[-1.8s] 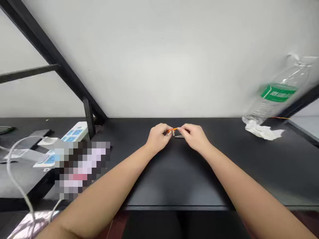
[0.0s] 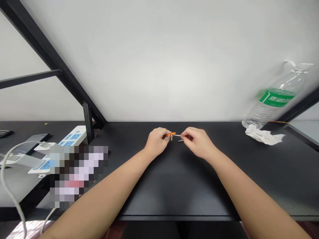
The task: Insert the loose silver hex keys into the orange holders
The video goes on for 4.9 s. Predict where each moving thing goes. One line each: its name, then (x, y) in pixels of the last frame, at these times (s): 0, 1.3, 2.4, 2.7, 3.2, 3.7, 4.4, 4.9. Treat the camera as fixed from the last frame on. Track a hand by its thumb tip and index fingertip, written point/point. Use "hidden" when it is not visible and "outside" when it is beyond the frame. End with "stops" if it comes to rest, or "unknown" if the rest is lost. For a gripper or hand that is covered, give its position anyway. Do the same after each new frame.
silver hex key: hidden (181, 141) (183, 138) (181, 134) (178, 137) (178, 138) hidden hidden
right hand: (185, 137)/(183, 141) (188, 140)/(186, 142) (190, 140)/(189, 142) (186, 139)/(185, 140) (185, 140)/(185, 143) (179, 139)/(179, 141) (191, 145)/(189, 148) (193, 147)/(192, 148)

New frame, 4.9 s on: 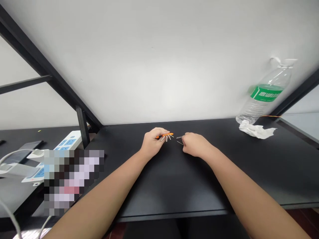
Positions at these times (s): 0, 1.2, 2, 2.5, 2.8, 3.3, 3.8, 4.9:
thin silver hex key: (180, 143) (175, 137) (173, 136) hidden hidden hidden hidden hidden
thin silver hex key: hidden hidden hidden hidden (181, 140) (174, 135) (174, 135) hidden
right hand: (188, 146)/(187, 147) (182, 138)/(183, 143) (173, 134)/(178, 135) (185, 138)/(183, 139) (188, 141)/(187, 143) (181, 139)/(180, 141) (180, 138)/(179, 141) (186, 136)/(184, 138)

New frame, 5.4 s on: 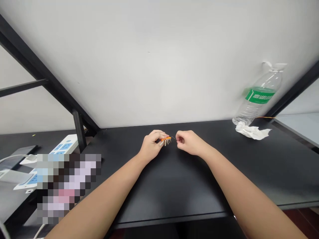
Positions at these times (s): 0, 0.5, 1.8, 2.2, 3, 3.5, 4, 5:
orange hex key holder: (166, 139) (166, 136) (167, 142) (178, 140) (193, 133) stops
orange hex key holder: hidden hidden (152, 135) (154, 135) (162, 140) (164, 142) (164, 141) (167, 135)
left hand: (165, 140)/(169, 139) (165, 139)/(167, 139) (170, 146)/(170, 144) (160, 134)/(160, 133) (158, 137)/(161, 135) (162, 140)/(166, 139) (165, 136)/(165, 138) (169, 136)/(169, 136)
right hand: (182, 143)/(180, 144) (182, 141)/(180, 143) (169, 147)/(169, 143) (181, 138)/(178, 136) (173, 144)/(165, 142) (168, 148)/(167, 146) (168, 144)/(170, 145) (169, 137)/(172, 133)

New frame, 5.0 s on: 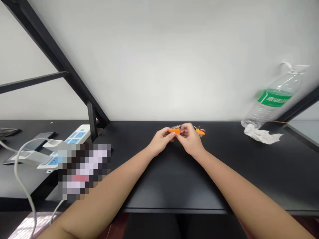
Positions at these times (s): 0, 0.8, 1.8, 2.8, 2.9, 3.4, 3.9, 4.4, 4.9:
orange hex key holder: (174, 131) (171, 132) (170, 134) (172, 135) (172, 135) (168, 134) stops
large silver hex key: hidden (176, 133) (173, 145) stops
long silver hex key: hidden hidden (176, 132) hidden hidden hidden (174, 144) stops
silver hex key: hidden hidden hidden (175, 135) (175, 135) (175, 143) stops
silver hex key: hidden hidden hidden hidden hidden hidden hidden (178, 132) (175, 144)
left hand: (176, 132)/(175, 132) (174, 132)/(170, 132) (173, 134)/(168, 134) (175, 135)/(172, 135) (175, 136)/(172, 135) (171, 134)/(168, 134) stops
right hand: (176, 134)/(179, 130) (180, 133)/(176, 129) (184, 135)/(179, 132) (178, 137)/(177, 138) (178, 138)/(177, 137) (179, 143)/(181, 143) (179, 138)/(179, 138) (185, 136)/(182, 134) (181, 145)/(180, 145)

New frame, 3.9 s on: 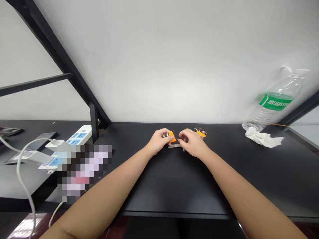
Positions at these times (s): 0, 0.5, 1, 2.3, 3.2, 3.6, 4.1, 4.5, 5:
silver hex key: hidden (179, 134) (176, 146) stops
thin silver hex key: hidden hidden hidden hidden (178, 137) (177, 136) (179, 136) (184, 141) (180, 144)
right hand: (181, 140)/(180, 140) (186, 138)/(183, 136) (183, 148)/(181, 147) (186, 142)/(183, 143) (181, 138)/(178, 140) (178, 138)/(177, 138) (184, 139)/(183, 136) (192, 143)/(188, 142) (183, 139)/(179, 138)

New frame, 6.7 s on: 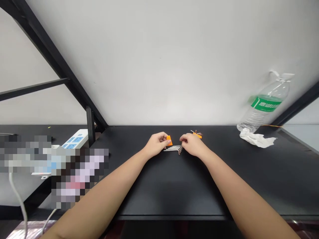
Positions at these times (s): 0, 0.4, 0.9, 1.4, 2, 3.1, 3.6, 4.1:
orange hex key holder: (169, 141) (168, 138) (165, 137) (163, 134) (164, 133) (167, 136) (168, 134) (165, 134)
large silver hex key: (171, 150) (171, 150) (171, 150) (171, 150) (171, 147) (173, 139) (170, 138) (170, 135)
left hand: (172, 141)/(169, 142) (171, 139)/(169, 138) (164, 136)/(167, 133) (164, 134)/(165, 130) (165, 133)/(164, 131) (168, 135)/(167, 133) (169, 135)/(167, 133) (168, 136)/(164, 133)
right hand: (185, 143)/(180, 144) (194, 133)/(196, 129) (195, 136)/(197, 135) (177, 152)/(176, 153) (180, 147)/(178, 149) (180, 138)/(179, 141) (179, 147)/(178, 149) (182, 148)/(180, 151)

